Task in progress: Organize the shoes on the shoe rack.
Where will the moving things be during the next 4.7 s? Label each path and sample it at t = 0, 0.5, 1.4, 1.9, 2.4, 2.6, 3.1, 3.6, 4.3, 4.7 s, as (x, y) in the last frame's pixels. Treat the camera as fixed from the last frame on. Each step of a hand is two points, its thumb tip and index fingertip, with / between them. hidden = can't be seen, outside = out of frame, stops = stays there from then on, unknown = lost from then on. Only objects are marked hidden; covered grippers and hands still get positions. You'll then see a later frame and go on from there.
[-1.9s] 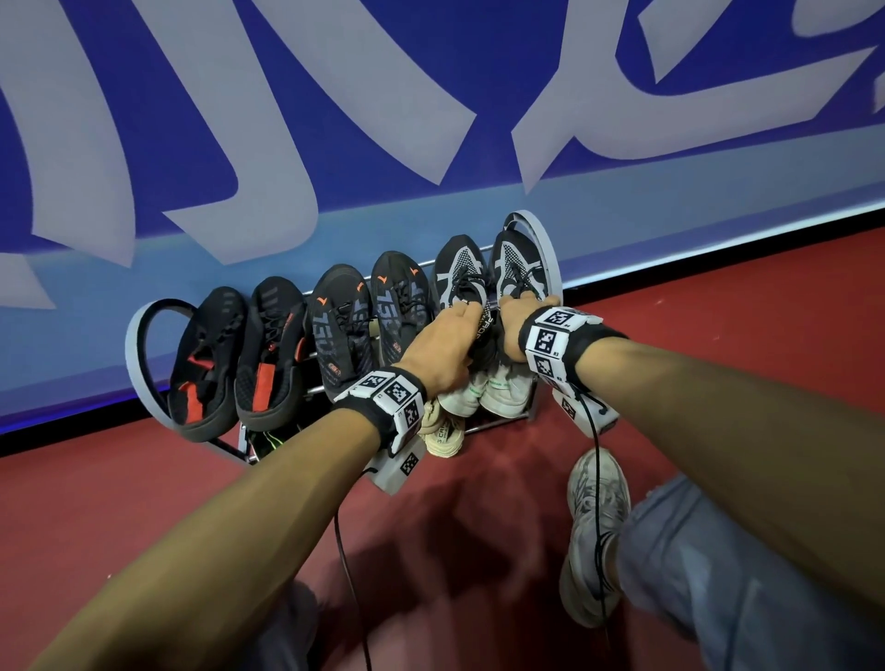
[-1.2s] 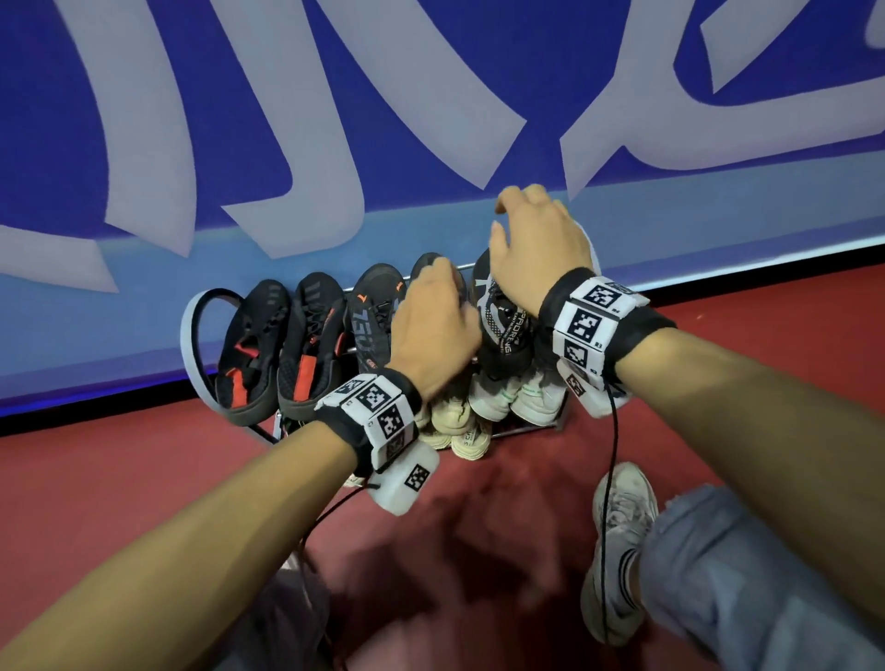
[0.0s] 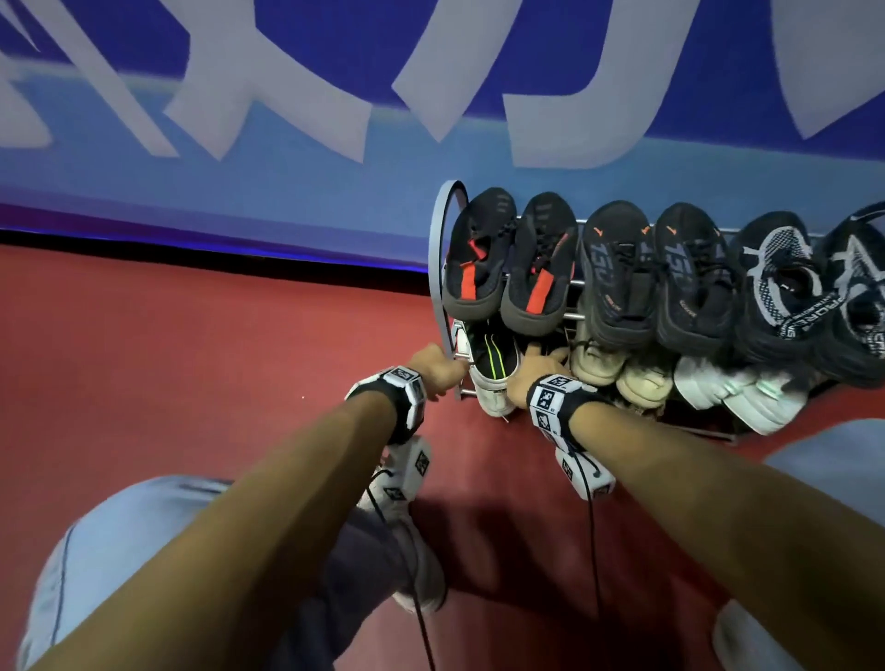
black sneaker with green stripes: (492, 351) (492, 348) (473, 352) (481, 341) stops
black sneaker with green stripes: (545, 344) (535, 344) hidden hidden (525, 349) (523, 349) (520, 349) (522, 350) stops
left hand: (468, 362)/(452, 383) (491, 365)/(485, 375) (464, 381)/(463, 374) (462, 371)/(463, 365) (478, 351)/(473, 362) (478, 358)/(468, 366) (470, 356)/(462, 363) (474, 353)/(463, 367) (478, 351)/(452, 355) (560, 365)/(548, 377)
right hand: (503, 388)/(534, 352) (503, 362)/(529, 367) unknown

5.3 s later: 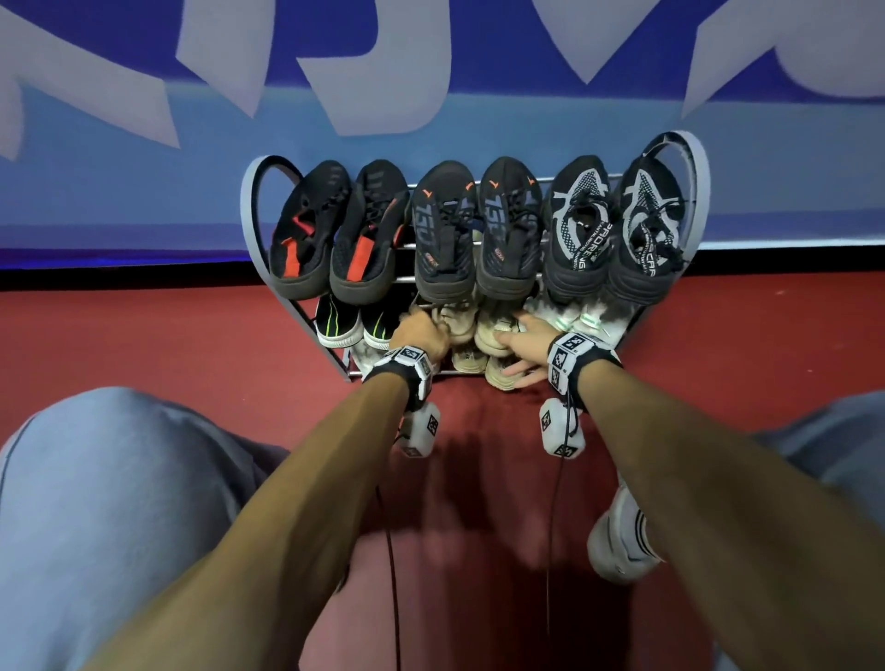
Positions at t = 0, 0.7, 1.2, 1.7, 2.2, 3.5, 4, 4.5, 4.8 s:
left hand: (440, 323)/(416, 315) (459, 320)/(433, 321) (460, 296)/(453, 305) (437, 309)/(434, 324) (434, 318)/(418, 319) (424, 339)/(409, 315) stops
right hand: (494, 335)/(512, 314) (476, 336)/(498, 321) (481, 315)/(496, 316) (488, 305)/(487, 317) (487, 320)/(493, 329) (497, 337)/(505, 321) (489, 338)/(495, 320) (480, 332)/(488, 317) (476, 332)/(492, 322)

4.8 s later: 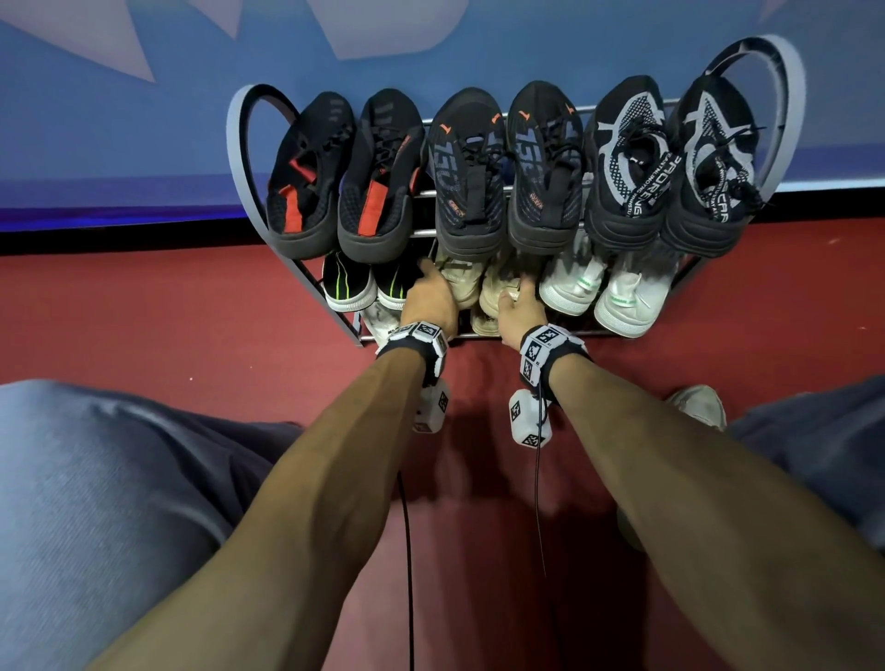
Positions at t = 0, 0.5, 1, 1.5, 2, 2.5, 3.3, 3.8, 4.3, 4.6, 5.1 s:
white sneaker with mint accents: (573, 279) (573, 279) (581, 284) (594, 279) (590, 277) stops
white sneaker with mint accents: (635, 295) (635, 295) (636, 294) (650, 285) (641, 284) (643, 284) (636, 283) stops
left hand: (438, 301)/(422, 270) (476, 284)/(460, 276) (578, 326)/(578, 268) (599, 312)/(581, 265) (595, 308)/(573, 259) (582, 306)/(572, 269) (532, 309)/(536, 279) (544, 303)/(550, 279) (568, 301)/(581, 266) (558, 306)/(579, 263) (567, 308)/(575, 261)
right hand: (502, 292)/(517, 280) (518, 315)/(518, 289) (638, 285)/(662, 313) (667, 296)/(676, 281) (659, 305)/(673, 290) (666, 305)/(672, 288) (650, 302)/(651, 290) (655, 302)/(653, 297) (656, 289)/(654, 283) stops

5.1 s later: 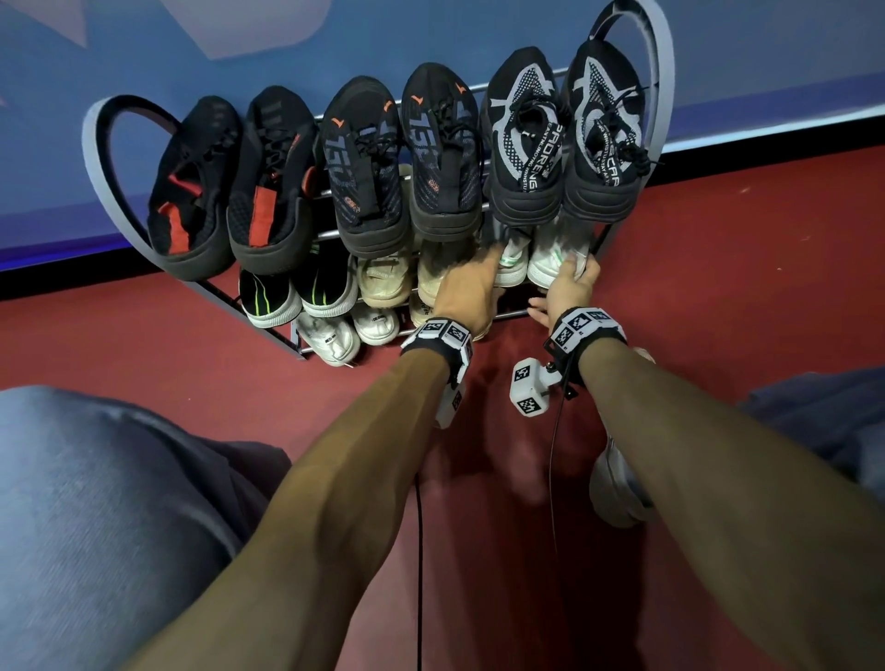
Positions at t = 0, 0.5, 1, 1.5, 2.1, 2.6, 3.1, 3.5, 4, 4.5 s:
white sneaker with black lettering: (376, 324) (376, 324) (376, 324) (376, 324) (372, 326) (354, 335) (361, 330) stops
left hand: (496, 290)/(496, 242) (502, 288)/(492, 232) (453, 325)/(462, 294) (350, 354)/(344, 348) (334, 356)/(318, 371) (324, 362)/(320, 372) (323, 348)/(314, 353) (318, 348)/(312, 355) (319, 351)/(312, 361) (316, 343)/(317, 366)
right hand: (572, 257)/(580, 256) (579, 259)/(591, 262) (529, 290)/(503, 326) (394, 345)/(398, 348) (371, 321)/(396, 317) (354, 336)/(366, 345) (364, 328)/(382, 329) (360, 337)/(378, 332) (357, 337)/(374, 330) (362, 339)/(384, 329)

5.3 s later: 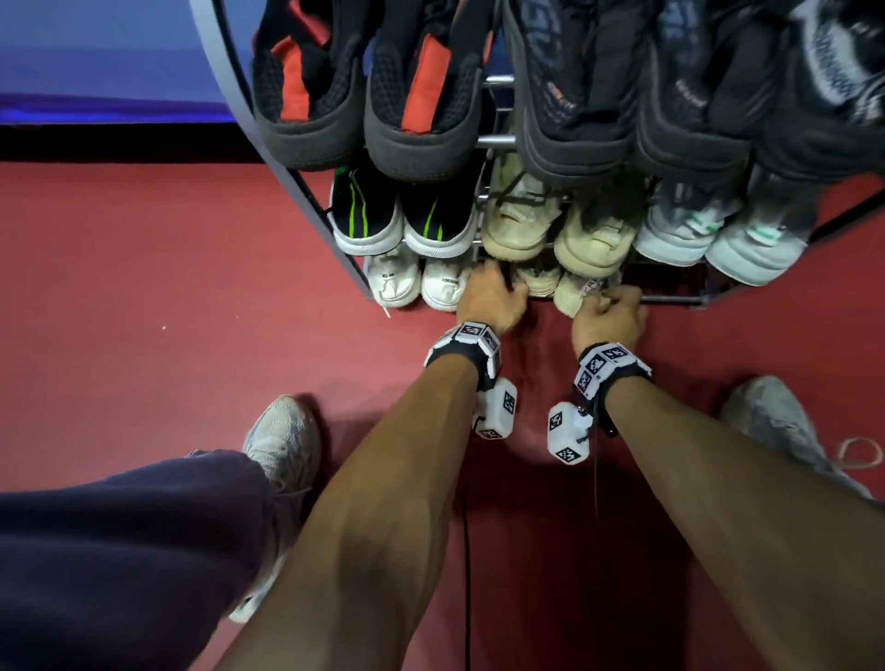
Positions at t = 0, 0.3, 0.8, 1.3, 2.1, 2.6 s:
cream sneaker with lettered heel strap: (536, 278) (534, 279) (541, 284) (532, 286) (511, 284) (507, 287)
cream sneaker with lettered heel strap: (581, 293) (580, 297) (585, 295) (578, 298) (555, 295) (551, 296)
left hand: (521, 280)/(499, 276) (544, 272)/(523, 286) (533, 273)/(526, 288) (528, 275)/(510, 291) (491, 281)/(495, 295) (485, 287)/(491, 286)
right hand: (597, 296)/(606, 299) (596, 286)/(617, 281) (597, 297)/(615, 286) (591, 298)/(602, 285) (570, 294)/(581, 285) (571, 297)/(581, 288)

